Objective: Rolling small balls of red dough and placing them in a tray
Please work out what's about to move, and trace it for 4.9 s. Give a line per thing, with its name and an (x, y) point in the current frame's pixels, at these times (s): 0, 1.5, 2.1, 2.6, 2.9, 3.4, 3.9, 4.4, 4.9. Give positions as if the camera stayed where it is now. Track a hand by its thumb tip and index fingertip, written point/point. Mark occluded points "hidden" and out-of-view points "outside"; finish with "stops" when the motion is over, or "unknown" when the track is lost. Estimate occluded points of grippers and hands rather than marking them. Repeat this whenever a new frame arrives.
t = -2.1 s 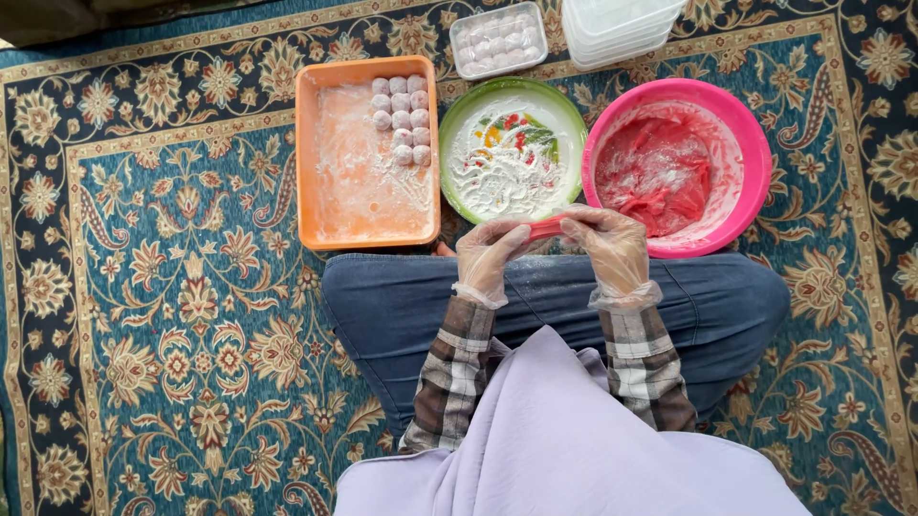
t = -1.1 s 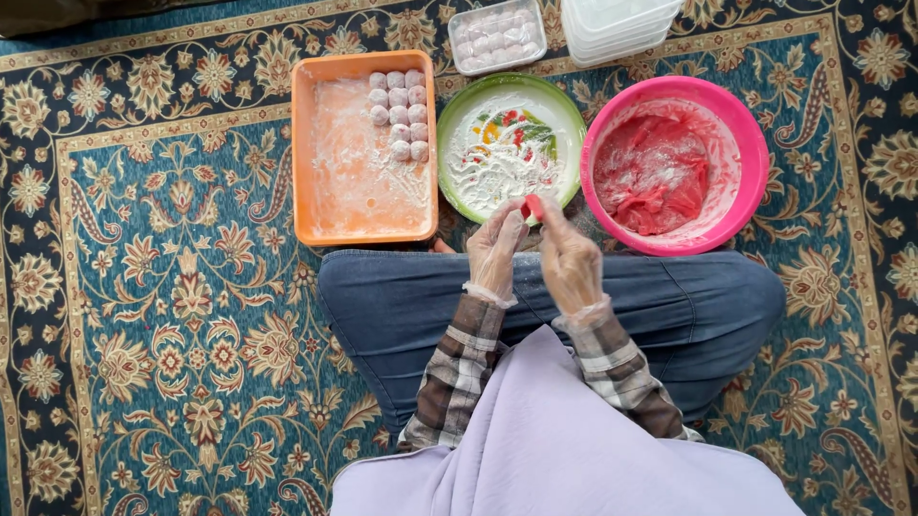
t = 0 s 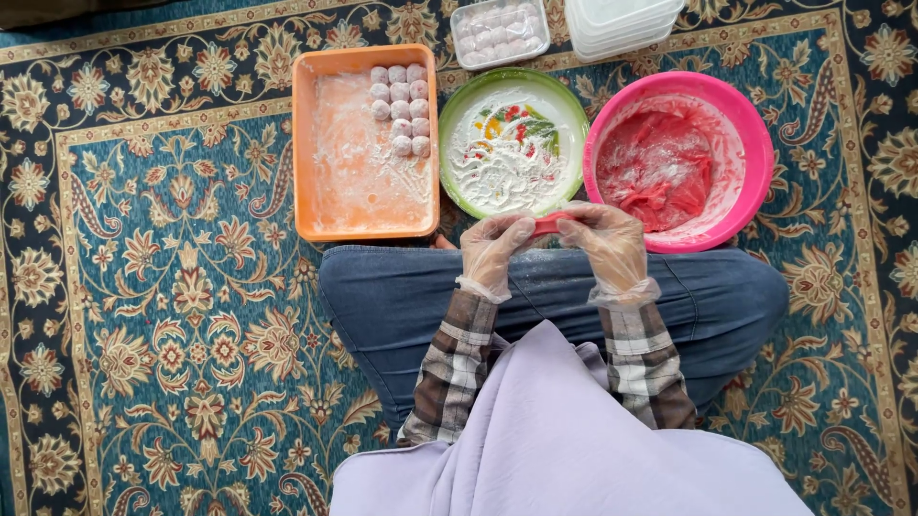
small piece of red dough: (546, 225) (545, 216) (550, 223) (559, 220) (559, 215) (530, 201) (554, 222) (554, 228) (560, 222)
left hand: (532, 222)/(522, 216) (542, 223)/(536, 205) (537, 223)/(528, 212) (526, 218)/(515, 211) (520, 216)/(508, 208) (535, 211)/(524, 194) (548, 225)/(539, 212) (532, 223)/(522, 215) (521, 220)/(511, 214)
right hand: (554, 222)/(562, 207) (535, 230)/(550, 199) (563, 223)/(571, 210) (593, 215)/(600, 202) (599, 211)/(608, 199) (547, 237)/(537, 200) (546, 226)/(555, 210) (571, 220)/(577, 212) (596, 213)/(604, 205)

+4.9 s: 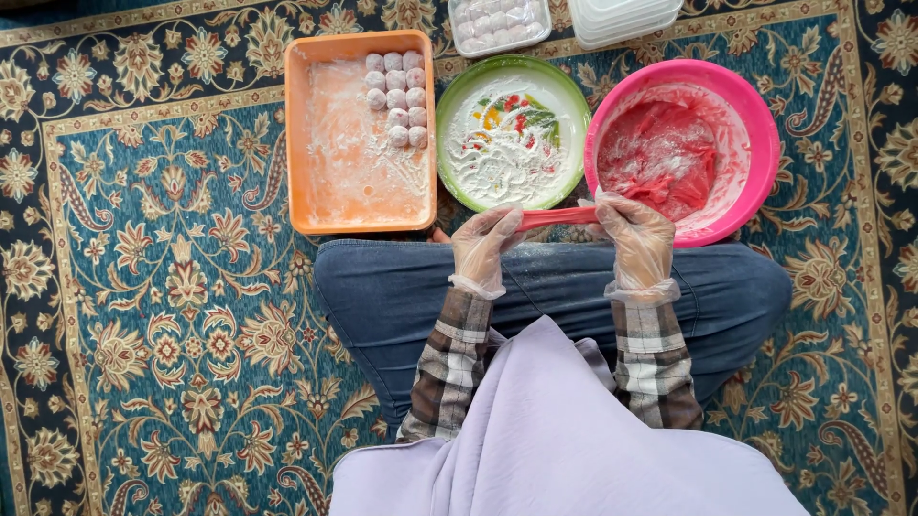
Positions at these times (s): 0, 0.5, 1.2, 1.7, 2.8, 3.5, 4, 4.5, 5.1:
small piece of red dough: (559, 216) (530, 199) (547, 224) (550, 225) (552, 230) (551, 224) (548, 229) (516, 244) (501, 219)
left hand: (520, 214)/(510, 208) (537, 212)/(527, 194) (541, 224)/(537, 209) (510, 205)/(506, 187) (551, 236)/(546, 229) (535, 221)/(528, 227) (513, 216)/(511, 219) (519, 254)/(518, 231) (496, 220)/(492, 213)
right hand: (596, 208)/(605, 199) (540, 227)/(537, 191) (535, 218)/(541, 211) (560, 212)/(564, 208) (548, 224)/(554, 218) (555, 220)/(564, 213) (556, 219)/(563, 213) (519, 259)/(526, 226) (485, 239)/(490, 212)

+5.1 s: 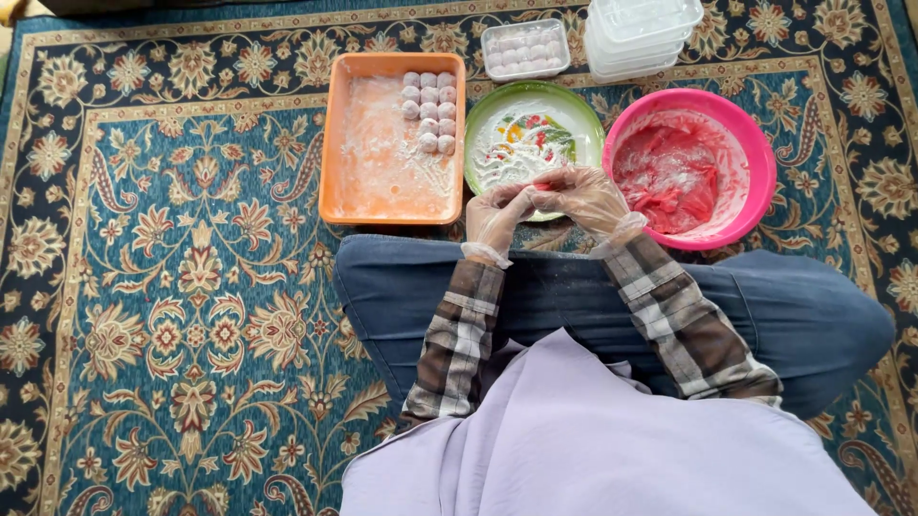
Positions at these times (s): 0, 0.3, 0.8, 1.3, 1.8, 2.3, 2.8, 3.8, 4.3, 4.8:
small piece of red dough: (542, 188) (548, 179) (553, 171) (564, 170) (541, 172) (549, 191) (547, 187) (563, 171) (543, 177) (554, 185)
left hand: (537, 189)/(531, 186) (540, 170)/(529, 170) (524, 168)/(515, 171) (549, 174)/(541, 172) (543, 175)/(539, 170) (552, 186)/(548, 185) (558, 187)/(549, 183) (546, 178)/(539, 179) (545, 176)/(541, 172) (555, 193)/(549, 181)
right hand: (529, 201)/(532, 180) (559, 174)/(560, 164) (579, 160)/(580, 156) (580, 163)/(583, 155) (564, 170)/(564, 147) (546, 190)/(547, 175) (555, 185)/(554, 176) (572, 173)/(578, 156) (560, 179)/(564, 156) (546, 187)/(547, 168)

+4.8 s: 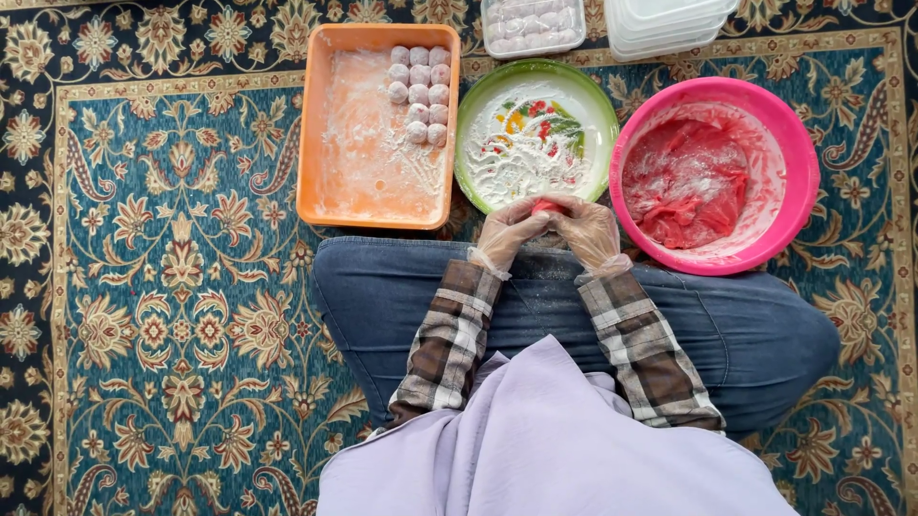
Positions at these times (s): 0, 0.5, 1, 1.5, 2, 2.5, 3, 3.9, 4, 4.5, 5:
left hand: (549, 214)/(544, 196) (537, 210)/(531, 205) (525, 204)/(518, 201) (528, 197)/(533, 195) (552, 212)/(547, 201) (540, 208)/(534, 204) (528, 205)/(522, 203) (551, 210)/(542, 196) (551, 217)/(544, 202) (538, 206)/(531, 203) (537, 204)/(529, 203)
right hand: (534, 215)/(538, 192) (558, 207)/(565, 195) (595, 195)/(604, 181) (554, 210)/(544, 171) (538, 217)/(549, 186) (562, 206)/(564, 199) (586, 195)/(591, 187) (541, 217)/(551, 190) (536, 218)/(541, 200) (568, 209)/(575, 196) (570, 204)/(576, 189)

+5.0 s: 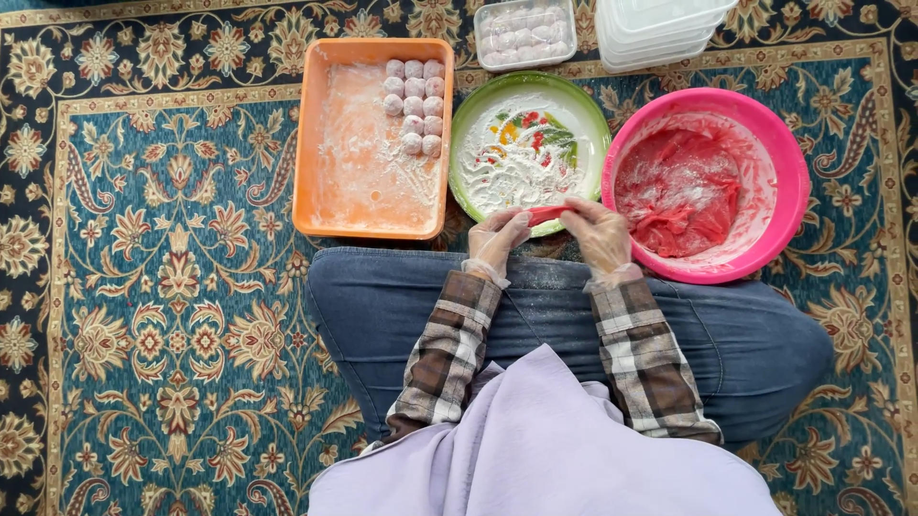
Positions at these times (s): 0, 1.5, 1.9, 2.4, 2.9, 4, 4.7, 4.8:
small piece of red dough: (546, 214) (546, 219) (551, 214) (526, 206) (538, 221) (531, 207) (536, 220) (542, 224)
right hand: (561, 214)/(567, 199) (557, 218)/(563, 205) (577, 209)/(588, 196) (538, 232)/(529, 192) (527, 230)/(532, 205) (546, 229)/(535, 193) (538, 224)/(541, 216) (550, 217)/(551, 210)

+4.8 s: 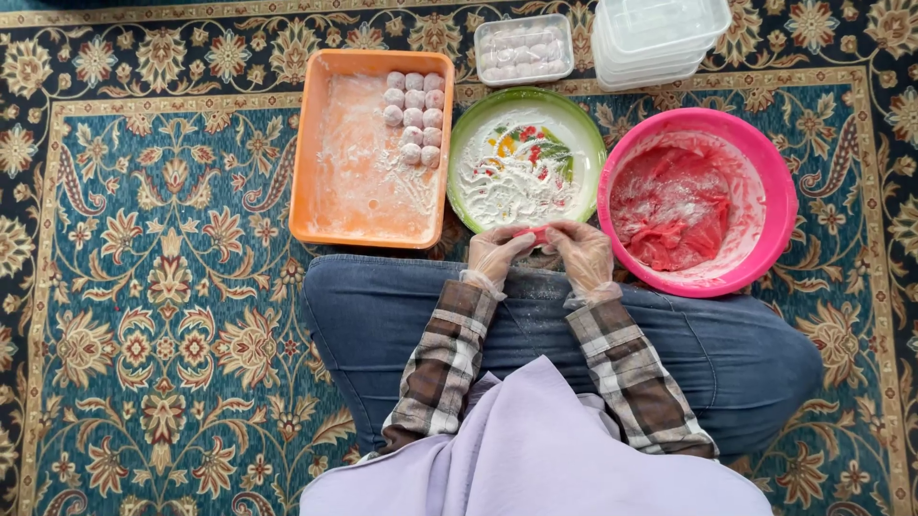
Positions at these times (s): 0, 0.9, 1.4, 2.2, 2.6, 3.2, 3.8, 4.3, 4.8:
small piece of red dough: (538, 236) (531, 216) (531, 225) (540, 218) (539, 229) (537, 249) (548, 208) stops
left hand: (537, 234)/(528, 225) (534, 224)/(527, 212) (533, 228)/(531, 214) (492, 233)/(525, 214) (497, 270)/(511, 224) (495, 223)/(525, 204) (517, 204)/(561, 186) (480, 215)/(533, 172) (491, 187)/(537, 150)
right hand: (546, 229)/(547, 223) (539, 237)/(534, 206) (528, 232)/(538, 199) (532, 226)/(548, 188) (499, 275)/(510, 230) (524, 276)/(550, 219) (532, 214)/(556, 147) (489, 303)/(506, 222) (530, 237)/(567, 159)

